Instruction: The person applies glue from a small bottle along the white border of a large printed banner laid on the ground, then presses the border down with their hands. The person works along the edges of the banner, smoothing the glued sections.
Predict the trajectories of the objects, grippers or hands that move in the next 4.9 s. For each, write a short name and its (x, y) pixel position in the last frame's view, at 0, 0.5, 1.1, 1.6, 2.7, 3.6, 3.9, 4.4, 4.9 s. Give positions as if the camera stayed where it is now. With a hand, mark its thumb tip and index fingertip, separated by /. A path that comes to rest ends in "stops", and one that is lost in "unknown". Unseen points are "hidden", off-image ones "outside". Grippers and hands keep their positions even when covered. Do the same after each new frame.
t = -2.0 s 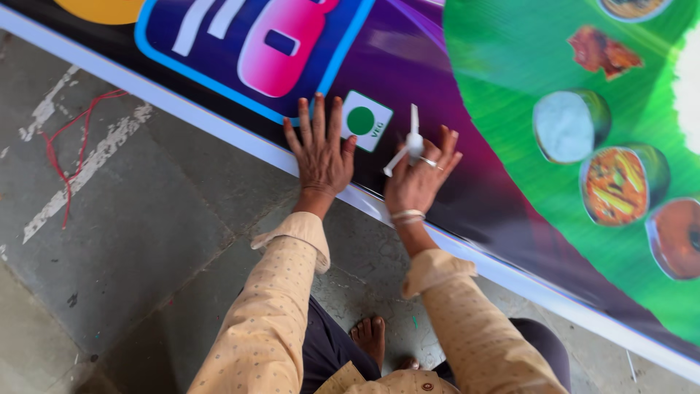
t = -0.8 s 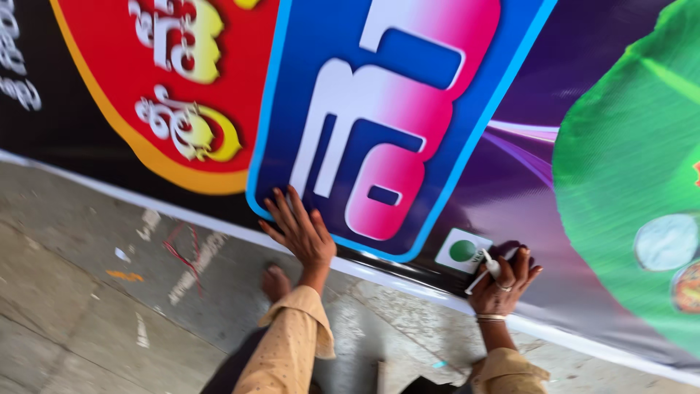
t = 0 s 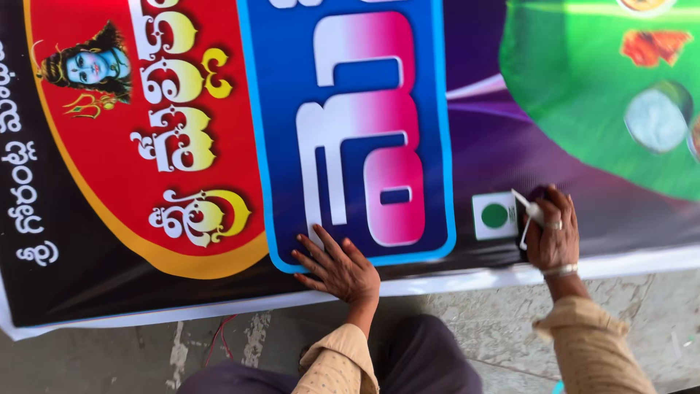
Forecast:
small white glue bottle: (533, 210) (539, 217) (537, 226) (556, 278) (363, 283) (454, 276) (521, 273) (596, 268) (570, 281)
large printed banner: (405, 120) (405, 120) (405, 120) (405, 120) (377, 155) (385, 154) (399, 153) (402, 154) (394, 160)
left hand: (346, 240)/(314, 226) (344, 296)/(325, 254) (305, 290)/(293, 253) (288, 281)/(300, 246) (307, 254)/(296, 253) (303, 251)/(293, 249) (300, 249)/(290, 252) (314, 274)/(289, 266) (297, 275)/(301, 278)
right hand: (530, 215)/(540, 199) (533, 217)/(547, 209) (531, 225)/(541, 217) (546, 272)/(550, 269) (354, 288)/(364, 273) (443, 278)/(456, 267) (508, 273)/(521, 265) (587, 263)/(598, 261) (558, 289)/(573, 272)

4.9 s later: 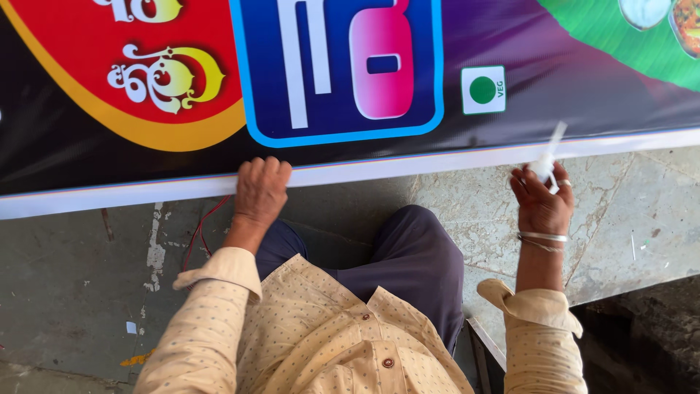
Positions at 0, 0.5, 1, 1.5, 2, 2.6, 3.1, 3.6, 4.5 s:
small white glue bottle: (544, 166) (390, 96) (371, 112) (365, 118) (365, 118) (413, 103) (482, 93) (543, 103) (537, 96)
large printed banner: (372, 77) (358, 67) (352, 68) (376, 67) stops
left hand: (275, 176)/(280, 178) (288, 181)/(286, 188) (287, 181)/(285, 188) (297, 125)/(283, 125) (345, 117)/(312, 81) (347, 127)/(323, 97) (343, 127)/(320, 99) (346, 124)/(322, 96) (348, 126)/(329, 93)
right hand: (533, 174)/(546, 159) (395, 102)/(392, 84) (376, 115)/(376, 95) (369, 122)/(366, 99) (370, 124)/(371, 100) (419, 110)/(421, 87) (480, 103)/(493, 80) (539, 96)/(559, 101) (530, 95)/(546, 95)

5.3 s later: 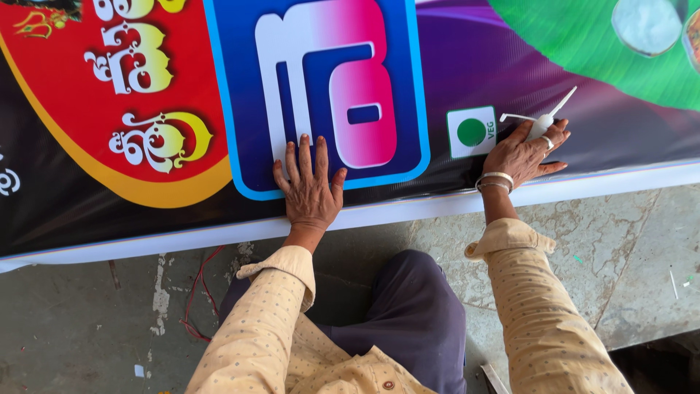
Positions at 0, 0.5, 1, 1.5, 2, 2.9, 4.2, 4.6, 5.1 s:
small white glue bottle: (541, 126) (536, 125) (533, 122) (528, 118) (526, 120) (477, 111) (370, 127) (363, 129) (274, 145)
left hand: (344, 171)/(320, 140) (340, 172)/(319, 144) (338, 171)/(317, 145) (334, 165)/(317, 143) (342, 172)/(322, 144) (354, 168)/(331, 131) (330, 172)/(312, 138) (260, 194)/(236, 165) (260, 192)/(235, 160)
right hand: (531, 122)/(554, 123) (525, 120)/(542, 122) (522, 116)/(544, 120) (517, 115)/(532, 118) (520, 115)/(535, 118) (467, 115)/(484, 96) (360, 132)/(376, 118) (354, 133)/(369, 118) (263, 150)/(275, 134)

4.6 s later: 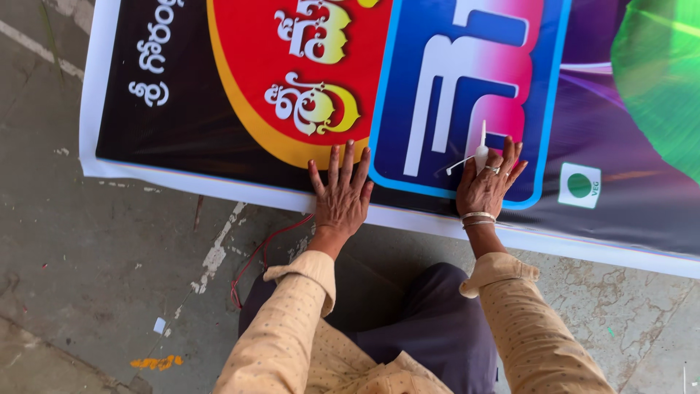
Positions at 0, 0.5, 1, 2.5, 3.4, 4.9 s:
small white glue bottle: (481, 156) (402, 145) (409, 143) (198, 174) (356, 208) (270, 143)
large printed banner: (470, 98) (470, 98) (470, 98) (331, 84) (386, 82) (372, 99)
left hand: (371, 184)/(366, 151) (371, 182)/(365, 146) (187, 180)/(183, 159) (185, 131)/(183, 139) (182, 134)/(180, 144) (245, 183)/(243, 191)
right hand: (472, 158)/(488, 150) (393, 146)/(406, 136) (400, 147)/(412, 135) (191, 180)/(199, 166) (348, 213)/(360, 201) (275, 148)/(267, 129)

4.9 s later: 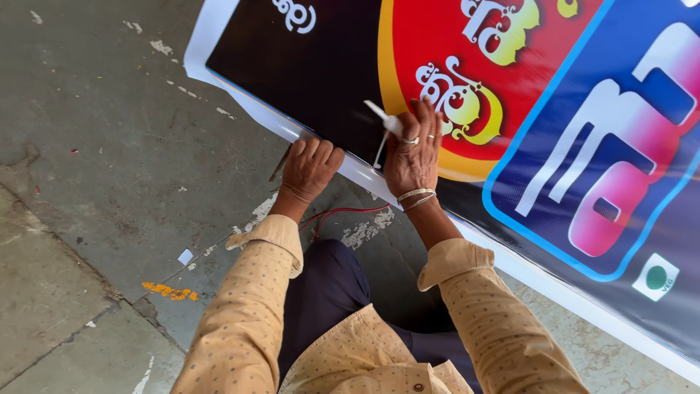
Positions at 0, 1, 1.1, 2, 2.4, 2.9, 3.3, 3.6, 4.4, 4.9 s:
small white glue bottle: (394, 125) (403, 123) (396, 124) (378, 128) (378, 127) (380, 129) (370, 133) (369, 130) stops
large printed banner: (536, 131) (544, 131) (544, 136) (536, 111) stops
left hand: (334, 149)/(330, 157) (370, 175)/(364, 183) (370, 177)/(363, 183) (352, 142)/(342, 155) (329, 70)/(297, 42) (255, 36)/(198, 21) (237, 35)/(177, 42) (257, 34)/(194, 28) (346, 92)/(334, 37) (327, 89)/(321, 40)
right hand: (392, 130)/(402, 112) (401, 132)/(415, 111) (395, 135)/(408, 112) (377, 137)/(390, 114) (379, 138)/(391, 115) (379, 137)/(391, 113) (371, 142)/(382, 119) (370, 140)/(380, 120) (374, 138)/(385, 113) (366, 136)/(380, 116)

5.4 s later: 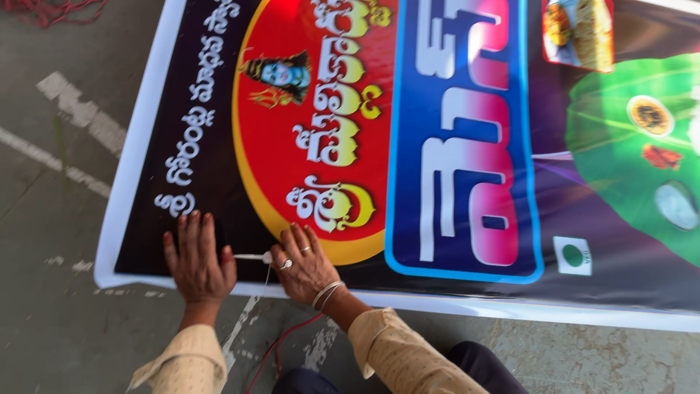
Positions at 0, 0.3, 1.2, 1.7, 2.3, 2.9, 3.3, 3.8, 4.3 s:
small white glue bottle: (268, 258) (270, 259) (277, 264) (259, 276) (255, 284) (251, 290) (257, 271) (258, 266) (273, 258)
large printed banner: (470, 153) (470, 153) (377, 181) (369, 185) (359, 205) stops
left hand: (225, 247)/(206, 216) (225, 244)/(205, 215) (171, 291)/(213, 267) (169, 286)/(217, 271) (148, 254)/(125, 260) (248, 235)/(217, 200) (257, 240)/(239, 208) (201, 231)/(161, 225) (205, 230)/(164, 222)
right hand: (273, 266)/(276, 244) (279, 269)/(279, 245) (279, 270)/(278, 248) (261, 282)/(255, 260) (267, 288)/(252, 267) (256, 295)/(251, 272) (257, 283)/(252, 259) (251, 275)/(257, 253) (268, 263)/(275, 240)

